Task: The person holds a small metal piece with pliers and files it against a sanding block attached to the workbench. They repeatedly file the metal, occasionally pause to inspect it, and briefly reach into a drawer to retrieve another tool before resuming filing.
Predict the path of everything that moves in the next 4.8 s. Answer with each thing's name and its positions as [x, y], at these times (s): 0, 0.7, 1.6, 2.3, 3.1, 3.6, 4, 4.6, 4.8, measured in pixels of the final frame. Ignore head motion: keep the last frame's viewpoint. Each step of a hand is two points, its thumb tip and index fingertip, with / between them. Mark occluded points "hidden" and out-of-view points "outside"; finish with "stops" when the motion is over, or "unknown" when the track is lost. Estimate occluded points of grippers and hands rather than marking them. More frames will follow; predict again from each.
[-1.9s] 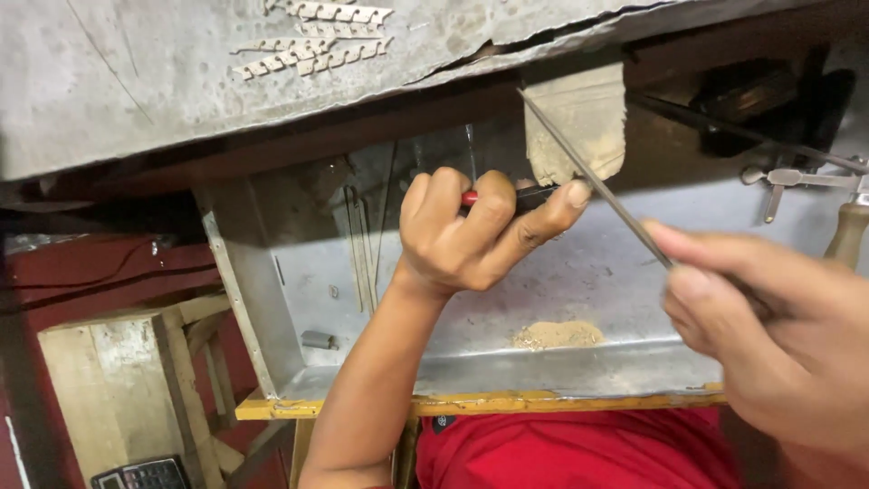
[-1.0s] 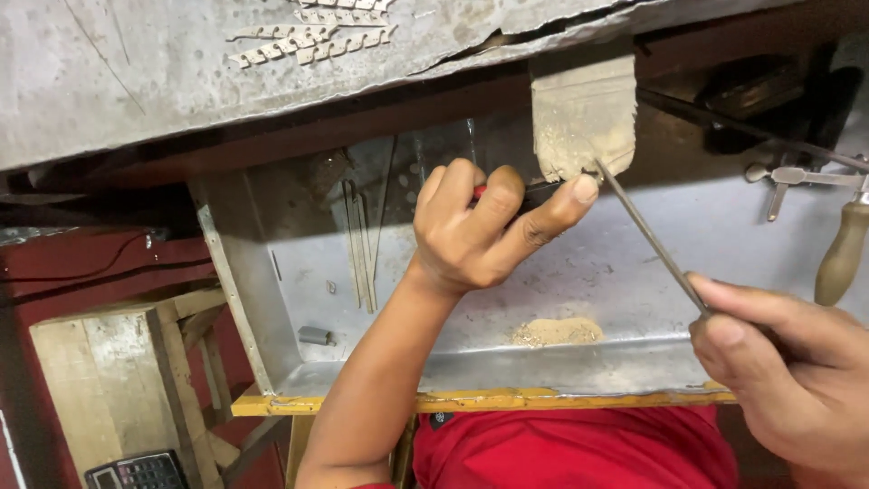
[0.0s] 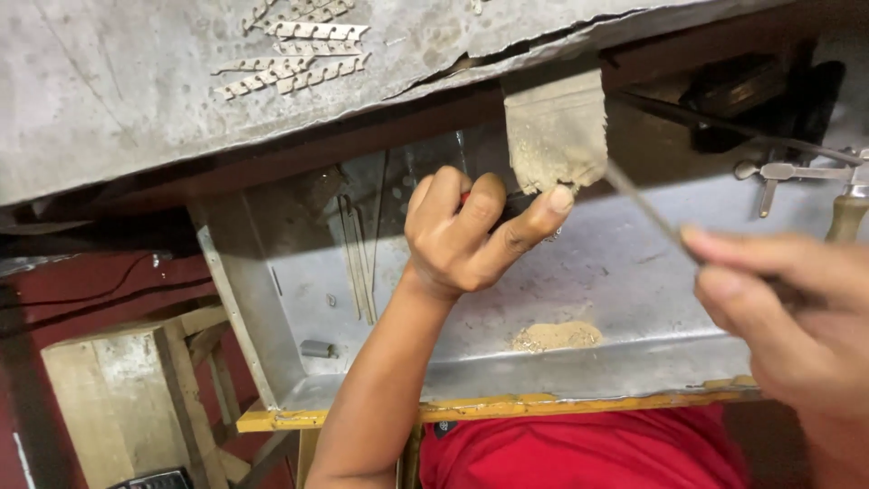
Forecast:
long steel hand file: [656, 217] [646, 257] [567, 179] [786, 112] [718, 126] [648, 236] [663, 220] [671, 207] [667, 242]
red-handled pliers: [513, 204] [512, 208] [516, 202] [502, 232] [502, 245] [520, 213] stops
small metal piece: [568, 186] [562, 190] hidden hidden [597, 197] hidden hidden hidden hidden
left hand: [548, 201]/[562, 198] [537, 195]/[561, 199] [548, 194]/[572, 191] [528, 220]/[576, 191] [539, 234]/[574, 206] [538, 200]/[588, 192] [533, 189]/[584, 191] [565, 192]/[580, 191] [579, 191]/[584, 188]
right hand: [711, 268]/[698, 231] [702, 304]/[686, 271] [647, 233]/[640, 200] [659, 239]/[663, 165] [667, 229]/[674, 148] [694, 304]/[686, 272] [724, 303]/[701, 262] [729, 286]/[718, 247] [714, 302]/[706, 272]

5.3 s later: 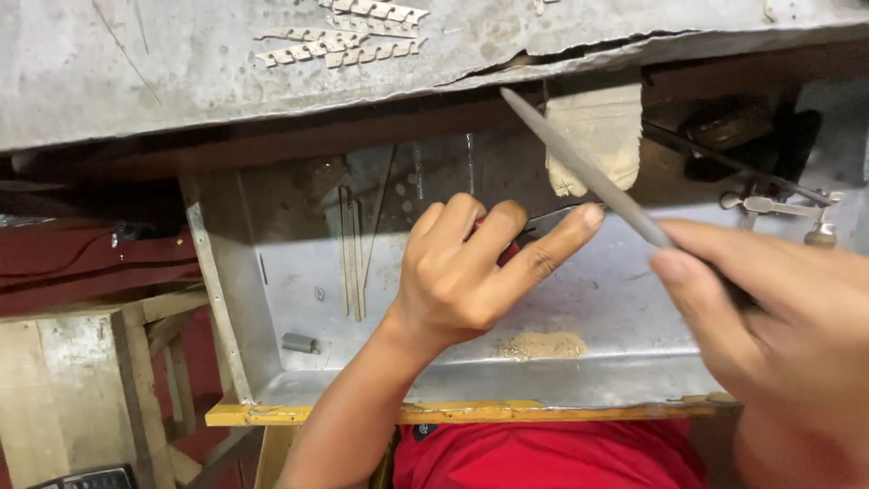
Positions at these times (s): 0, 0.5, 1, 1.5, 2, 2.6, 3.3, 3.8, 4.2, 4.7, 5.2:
long steel hand file: [618, 201] [770, 153] [805, 178] [764, 149] [817, 212] [760, 167] [784, 153] [759, 164] [643, 256] [625, 216] [644, 281]
red-handled pliers: [528, 231] [573, 277] [574, 278] [594, 279] [581, 280] [575, 284] [592, 280] [544, 266] [534, 221] [535, 206] [533, 217]
small metal piece: [603, 206] [635, 247] [633, 249] [639, 261] [632, 256] [629, 266] [637, 262] [633, 250] [606, 195] hidden hidden
left hand: [529, 218]/[595, 213] [592, 279]/[617, 245] [587, 275]/[616, 246] [592, 282]/[621, 256] [589, 284]/[616, 250] [585, 292]/[608, 257] [591, 283]/[617, 255] [566, 266]/[613, 250] [552, 225]/[593, 203] [565, 199]/[596, 202] [565, 217]/[593, 210]
right hand: [681, 242]/[665, 217] [637, 251]/[649, 241] [637, 262]/[656, 246] [647, 262]/[645, 251] [624, 272]/[648, 257] [633, 273]/[634, 258] [638, 264]/[644, 251] [646, 257]/[659, 206] [684, 325]/[665, 277] [660, 271]/[665, 237] [672, 328]/[670, 294]

